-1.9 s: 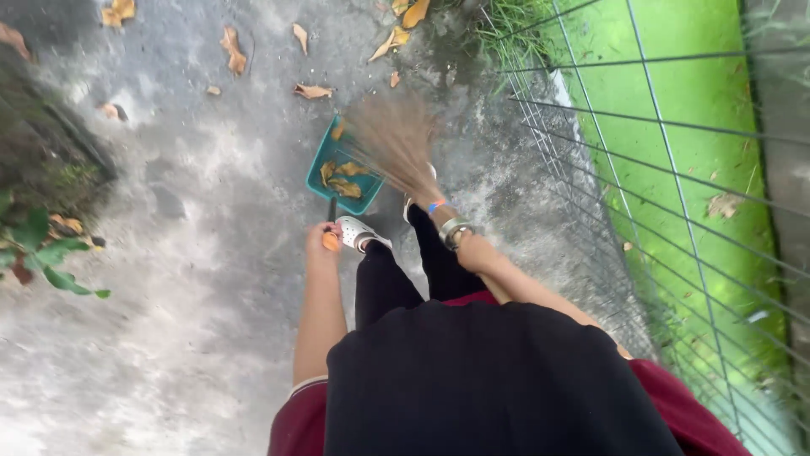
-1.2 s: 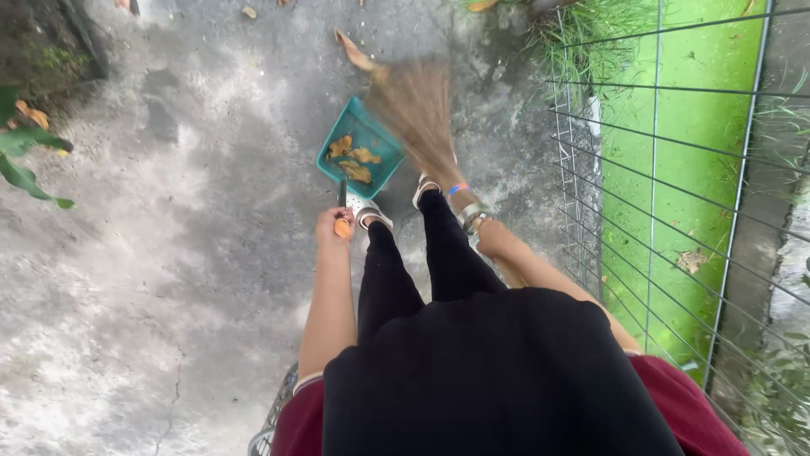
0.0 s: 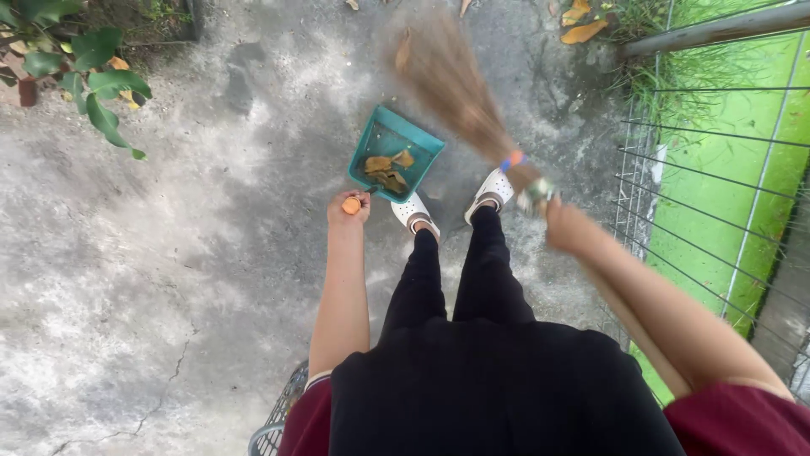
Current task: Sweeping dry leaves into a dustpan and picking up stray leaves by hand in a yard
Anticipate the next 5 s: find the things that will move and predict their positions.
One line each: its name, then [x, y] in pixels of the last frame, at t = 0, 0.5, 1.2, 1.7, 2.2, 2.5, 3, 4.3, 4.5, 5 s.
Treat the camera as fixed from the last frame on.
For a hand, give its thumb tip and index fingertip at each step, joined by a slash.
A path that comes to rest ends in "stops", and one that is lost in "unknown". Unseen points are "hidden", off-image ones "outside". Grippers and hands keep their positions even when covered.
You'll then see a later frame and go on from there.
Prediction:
teal long-handled dustpan: [395, 156] [351, 155] [375, 157] [430, 164] [432, 162] [426, 162] [399, 190] outside outside outside
stick broom with wooden handle: [468, 111] [398, 189] [417, 205] [613, 227] [499, 216] [564, 187] [482, 228] outside outside outside
left hand: [356, 194]/[349, 196] [330, 202]/[325, 206] [350, 216]/[346, 218] [386, 217]/[384, 216] [388, 214]/[386, 213] [384, 219]/[385, 218] [374, 239]/[376, 238] outside outside outside
right hand: [550, 228]/[552, 213] [473, 277]/[475, 262] [467, 305]/[473, 291] [573, 336]/[585, 329] [536, 353]/[539, 335] [548, 302]/[558, 288] [558, 350]/[559, 347] outside outside outside

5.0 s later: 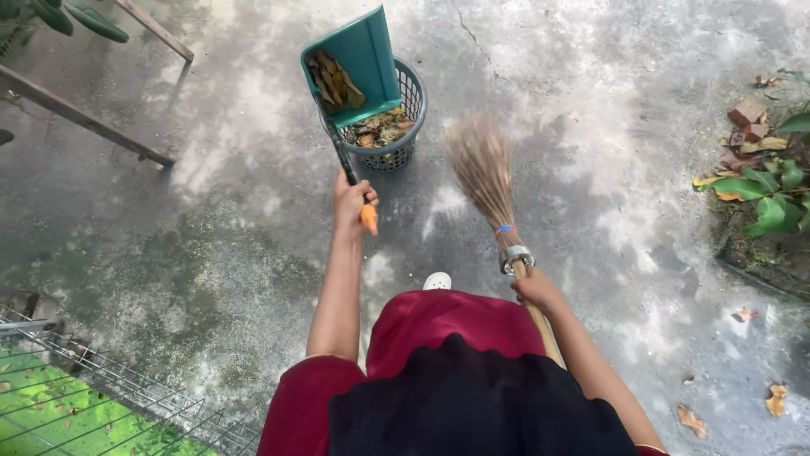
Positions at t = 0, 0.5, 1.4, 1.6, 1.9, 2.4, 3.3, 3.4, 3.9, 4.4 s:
teal long-handled dustpan: [351, 73] [341, 25] [549, 130] [675, 233] outside outside outside outside outside outside
stick broom with wooden handle: [489, 187] [479, 182] [652, 289] [738, 391] outside outside outside outside outside outside
left hand: [372, 187]/[343, 165] [376, 200]/[357, 161] [466, 193]/[462, 194] [575, 257]/[573, 256] [709, 384]/[707, 376] outside outside outside outside outside
right hand: [516, 285]/[518, 282] [505, 280]/[514, 275] [595, 365]/[596, 365] [647, 442]/[647, 445] outside outside outside outside outside outside

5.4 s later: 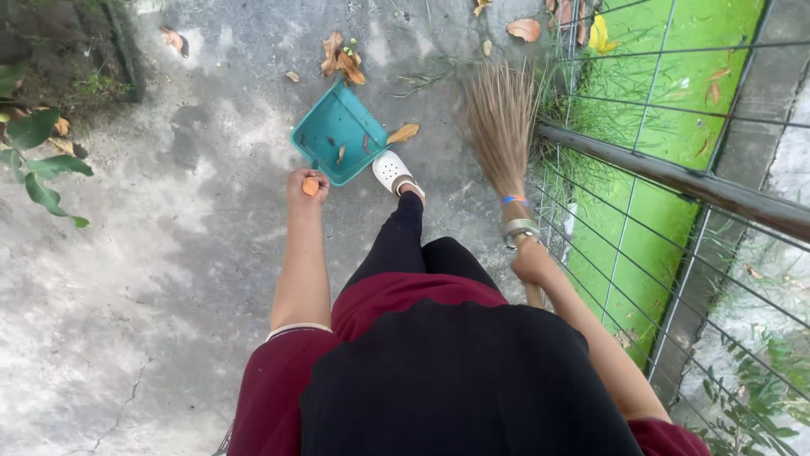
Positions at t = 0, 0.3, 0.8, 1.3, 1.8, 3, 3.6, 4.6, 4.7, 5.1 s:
teal long-handled dustpan: [338, 134] [330, 135] [306, 154] [287, 172] [275, 200] [268, 242] [307, 282] [327, 316] [327, 314] [328, 302]
stick broom with wooden handle: [504, 142] [400, 148] [394, 39] [349, 136] [342, 179] [309, 142] [337, 272] [344, 268] [352, 221] [361, 278]
left hand: [315, 171]/[309, 174] [312, 178]/[305, 180] [302, 216]/[294, 221] [294, 228]/[287, 236] [294, 249]/[288, 255] [303, 299]/[301, 302] [334, 326]/[333, 331] [354, 363]/[353, 368] [354, 361]/[352, 366] [355, 344]/[354, 349]
right hand: [519, 262]/[525, 250] [470, 255]/[473, 237] [454, 143]/[456, 118] [472, 215]/[472, 192] [433, 247]/[432, 226] [448, 170]/[438, 152] [436, 277]/[430, 261] [468, 298]/[459, 275] [471, 269]/[470, 244] [457, 316]/[453, 297]

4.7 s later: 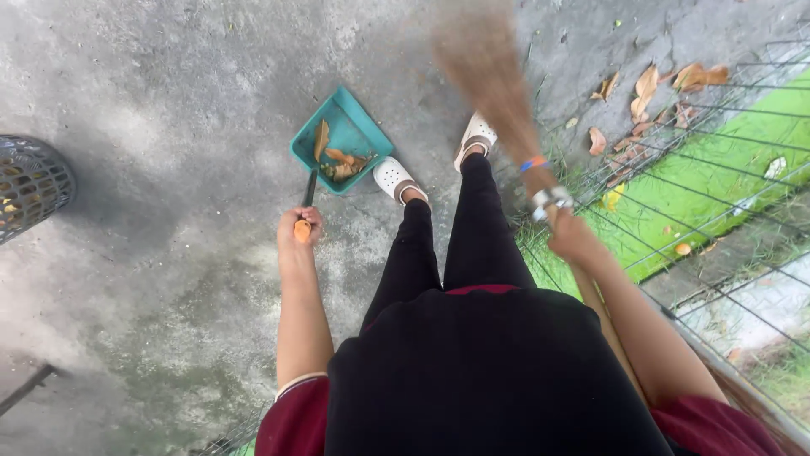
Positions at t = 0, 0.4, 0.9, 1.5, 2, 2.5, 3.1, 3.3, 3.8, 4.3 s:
teal long-handled dustpan: [340, 142] [347, 135] [327, 169] [312, 196] [303, 201] [352, 209] [537, 118] [600, 98] [705, 69] [721, 52]
stick broom with wooden handle: [496, 95] [415, 150] [467, 114] [362, 173] [335, 174] [445, 176] [717, 218] [686, 204] outside outside
left hand: [311, 211]/[303, 213] [322, 198]/[317, 201] [302, 245]/[297, 244] [291, 255]/[286, 257] [297, 266]/[293, 270] [322, 265]/[315, 268] [470, 152]/[463, 151] [541, 119]/[538, 118] [657, 74]/[656, 67] [679, 33]/[680, 25]
right hand: [548, 235]/[562, 217] [463, 264]/[467, 247] [520, 244]/[527, 223] [477, 273]/[475, 243] [428, 244]/[426, 231] [515, 289]/[517, 261] [630, 302]/[630, 298] [617, 270]/[611, 268] [727, 252]/[723, 252] [756, 217]/[745, 214]

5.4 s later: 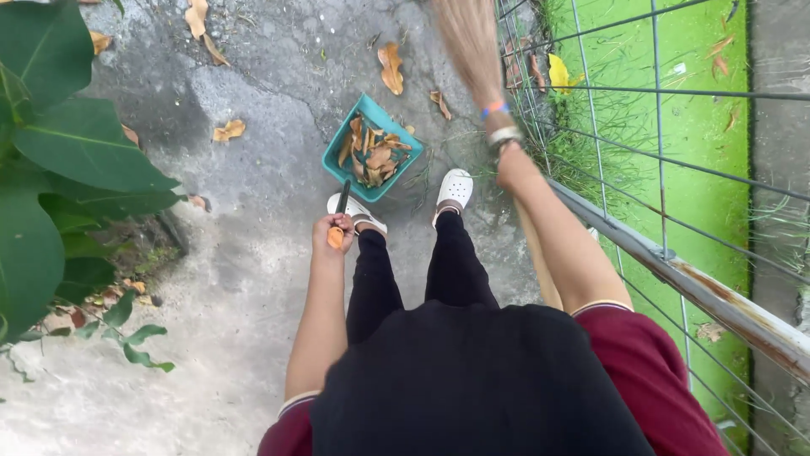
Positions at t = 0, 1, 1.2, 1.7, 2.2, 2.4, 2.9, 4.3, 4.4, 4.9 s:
teal long-handled dustpan: [371, 149] [343, 175] [352, 177] [355, 195] [363, 214] [357, 220] [363, 241] [338, 291] [331, 298] [312, 345]
stick broom with wooden handle: [476, 61] [399, 195] [421, 149] [407, 178] [445, 160] [413, 222] [399, 180] [364, 318] [350, 333] [269, 282]
left hand: [344, 218]/[341, 220] [350, 208]/[344, 211] [336, 207]/[329, 210] [344, 240]/[339, 246] [345, 280]/[340, 283] [344, 286]/[341, 288] [336, 305]/[334, 307] [348, 363]/[346, 363] [347, 373]/[346, 373] [329, 411]/[327, 415]
right hand: [502, 170]/[508, 162] [492, 302]/[492, 280] [512, 277]/[516, 255] [500, 265]/[498, 254] [513, 271]/[514, 255] [496, 312]/[496, 294] [478, 280]/[478, 261] [464, 359]/[456, 333] [462, 374]/[451, 346] [354, 304]/[351, 291]

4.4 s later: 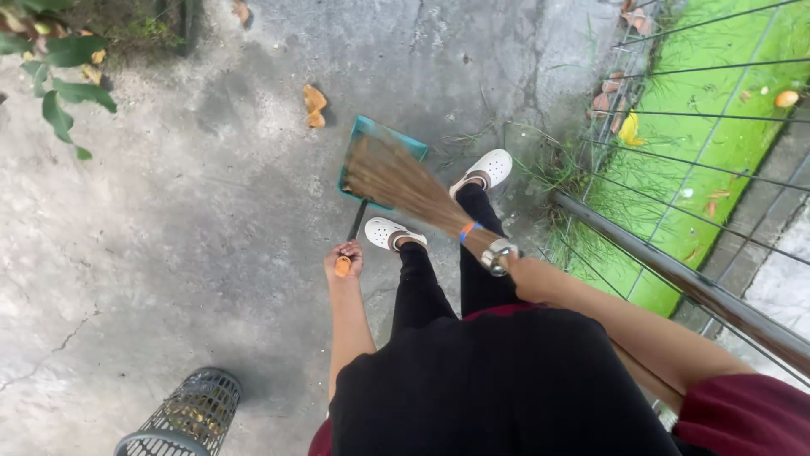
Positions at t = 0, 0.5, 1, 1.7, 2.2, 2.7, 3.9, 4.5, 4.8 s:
teal long-handled dustpan: [380, 162] [323, 199] [299, 236] [266, 385] outside outside outside outside outside
stick broom with wooden handle: [413, 190] [344, 95] [343, 259] [389, 279] [240, 446] outside outside outside outside
left hand: [347, 246]/[344, 246] [297, 276]/[293, 278] [288, 308]/[287, 310] [319, 454]/[319, 455] outside outside outside outside outside
right hand: [521, 280]/[515, 254] [414, 175]/[415, 162] [465, 354]/[461, 332] [486, 334]/[491, 320] [344, 445]/[342, 428] outside outside outside outside

